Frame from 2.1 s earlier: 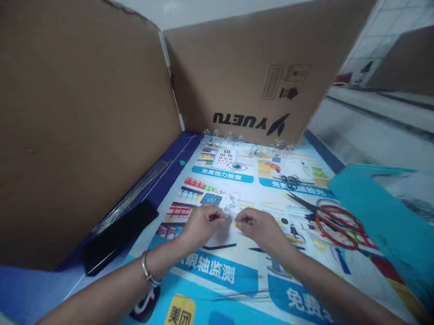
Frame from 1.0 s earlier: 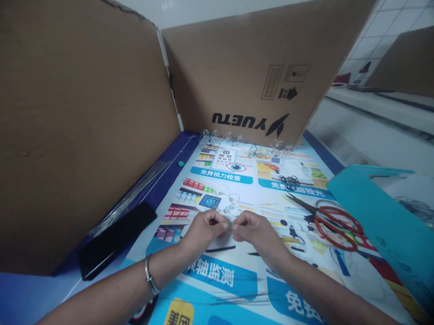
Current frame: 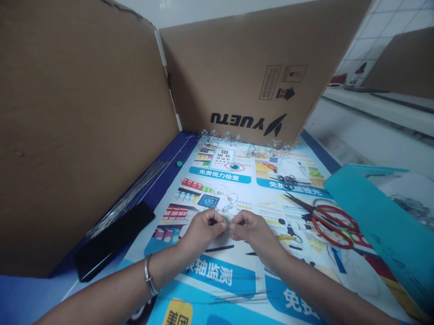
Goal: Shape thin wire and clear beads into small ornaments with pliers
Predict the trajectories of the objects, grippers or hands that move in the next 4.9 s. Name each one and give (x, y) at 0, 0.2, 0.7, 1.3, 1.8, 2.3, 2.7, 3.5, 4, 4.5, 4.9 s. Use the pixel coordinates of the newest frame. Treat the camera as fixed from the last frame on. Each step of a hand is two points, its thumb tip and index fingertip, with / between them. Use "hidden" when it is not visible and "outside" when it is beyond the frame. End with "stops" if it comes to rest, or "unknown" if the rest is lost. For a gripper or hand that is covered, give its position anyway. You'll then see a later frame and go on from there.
thin silver wire piece: (229, 219) (228, 220) (223, 218) (220, 216) (222, 216) (222, 216) (222, 216) hidden hidden hidden hidden
thin silver wire piece: hidden hidden hidden hidden (234, 256) (232, 262) (230, 244) (229, 240) (226, 230) stops
left hand: (226, 225)/(223, 227) (226, 225)/(222, 227) (213, 232)/(219, 226) (211, 223)/(214, 228) (227, 247)/(223, 258) (220, 266)/(225, 278) (213, 244)/(218, 256) (215, 248)/(212, 260) (212, 232)/(219, 239) (226, 232)/(220, 234) (228, 231)/(220, 234)
right hand: (230, 225)/(235, 227) (229, 226)/(234, 227) (246, 258)/(245, 259) (249, 287)/(246, 295) (262, 279)/(260, 286) (261, 281)/(258, 283) (250, 258)/(248, 268) (244, 256)/(242, 266) (237, 244)/(234, 246) (226, 236)/(232, 237) (227, 233)/(234, 235)

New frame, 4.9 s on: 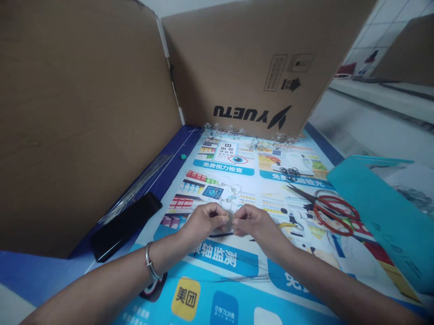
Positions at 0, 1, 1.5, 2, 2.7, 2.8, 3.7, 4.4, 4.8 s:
thin silver wire piece: (231, 215) (223, 207) (215, 212) hidden hidden hidden hidden hidden hidden
thin silver wire piece: hidden hidden hidden (237, 252) (238, 262) (239, 263) (237, 260) (238, 254) (234, 238)
left hand: (233, 217)/(225, 221) (217, 213)/(217, 213) (205, 216)/(208, 217) (226, 251)/(227, 255) (226, 265)/(230, 274) (226, 267)/(229, 275) (227, 260)/(230, 269) (228, 259)/(232, 266) (219, 242)/(219, 249)
right hand: (232, 219)/(238, 222) (241, 238)/(242, 242) (255, 260)/(248, 265) (261, 264)/(263, 271) (260, 263)/(263, 273) (261, 265)/(264, 273) (258, 270)/(267, 279) (260, 258)/(265, 268) (249, 245)/(255, 255)

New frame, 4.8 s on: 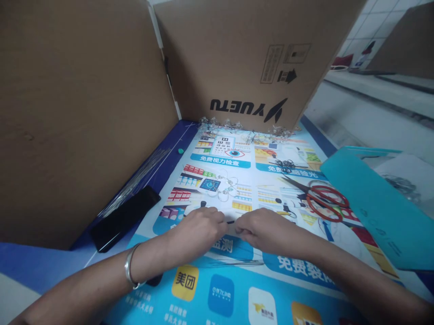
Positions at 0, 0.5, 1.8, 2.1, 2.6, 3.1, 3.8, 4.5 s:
thin silver wire piece: (231, 226) (230, 220) (227, 209) (227, 209) (228, 210) (211, 196) (204, 194) hidden
left hand: (217, 230)/(217, 237) (217, 230)/(219, 233) (230, 210)/(225, 211) (230, 210)/(224, 211) (230, 211)/(224, 213) (202, 201)/(205, 202) (195, 200)/(198, 203) (222, 250)/(225, 256)
right hand: (245, 232)/(250, 240) (241, 226)/(241, 233) (228, 211)/(234, 212) (230, 210)/(235, 211) (230, 208)/(234, 211) (253, 255)/(247, 260) (250, 251)/(245, 257) (255, 252)/(256, 255)

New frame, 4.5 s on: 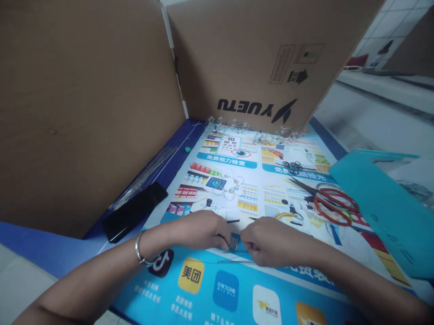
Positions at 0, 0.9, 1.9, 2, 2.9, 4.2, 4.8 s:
thin silver wire piece: (236, 241) (236, 224) (236, 215) (234, 214) (234, 205) (203, 184) hidden
left hand: (228, 247)/(231, 253) (224, 221)/(225, 229) (223, 219)/(226, 227) (222, 219)/(226, 226) (233, 205)/(229, 206) (196, 187)/(200, 190) (211, 199)/(212, 204)
right hand: (261, 251)/(261, 254) (251, 233)/(250, 241) (250, 222)/(249, 230) (249, 221)/(248, 230) (237, 206)/(240, 208) (266, 249)/(260, 258) (261, 244)/(258, 250)

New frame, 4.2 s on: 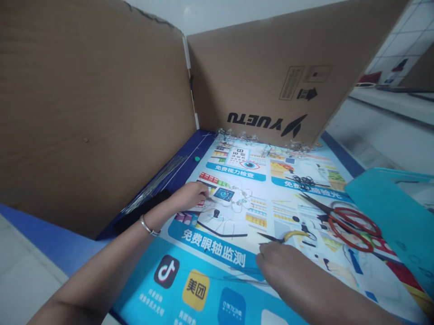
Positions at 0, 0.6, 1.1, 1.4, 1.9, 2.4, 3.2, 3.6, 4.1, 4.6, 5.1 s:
thin silver wire piece: hidden (249, 255) (248, 260) (248, 253) (246, 240) (247, 230) (244, 223) (246, 225) (244, 223) (245, 222) (221, 197)
left hand: (204, 196)/(208, 200) (219, 210)/(219, 215) (236, 260)/(242, 267) (234, 251)/(236, 260) (235, 245)/(237, 253) (234, 234)/(237, 240) (245, 225)/(239, 225) (246, 226)/(240, 226) (245, 226)/(240, 225) (243, 226)/(246, 221) (216, 197)/(216, 200)
right hand: (276, 269)/(268, 279) (269, 263)/(267, 270) (269, 268)/(269, 277) (264, 263)/(265, 274) (268, 254)/(260, 260) (263, 240)/(257, 245) (246, 223)/(248, 225) (248, 222)/(249, 224) (246, 222)/(248, 226) (246, 224)/(249, 228) (259, 259)/(257, 264)

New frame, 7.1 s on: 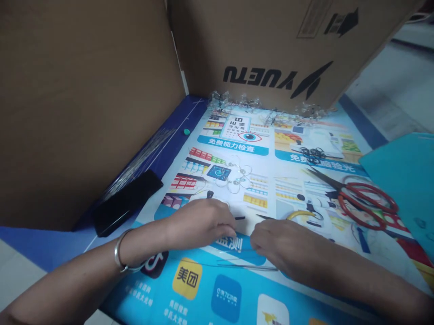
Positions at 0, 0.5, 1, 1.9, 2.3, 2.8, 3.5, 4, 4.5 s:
thin silver wire piece: hidden (247, 256) (246, 255) (250, 231) (249, 222) (247, 212) (245, 208) (245, 208) (206, 189)
left hand: (235, 232)/(237, 238) (242, 260)/(243, 267) (242, 261)/(242, 263) (237, 237)/(237, 242) (234, 231)/(234, 235) (236, 220)/(235, 224) (240, 209)/(242, 211) (244, 209)/(243, 211) (197, 189)/(202, 191)
right hand: (261, 245)/(261, 258) (259, 253)/(261, 265) (259, 253)/(259, 264) (268, 234)/(263, 245) (270, 228)/(262, 239) (267, 223)/(257, 230) (247, 212)/(247, 212) (247, 212)/(249, 214) (253, 207)/(248, 203)

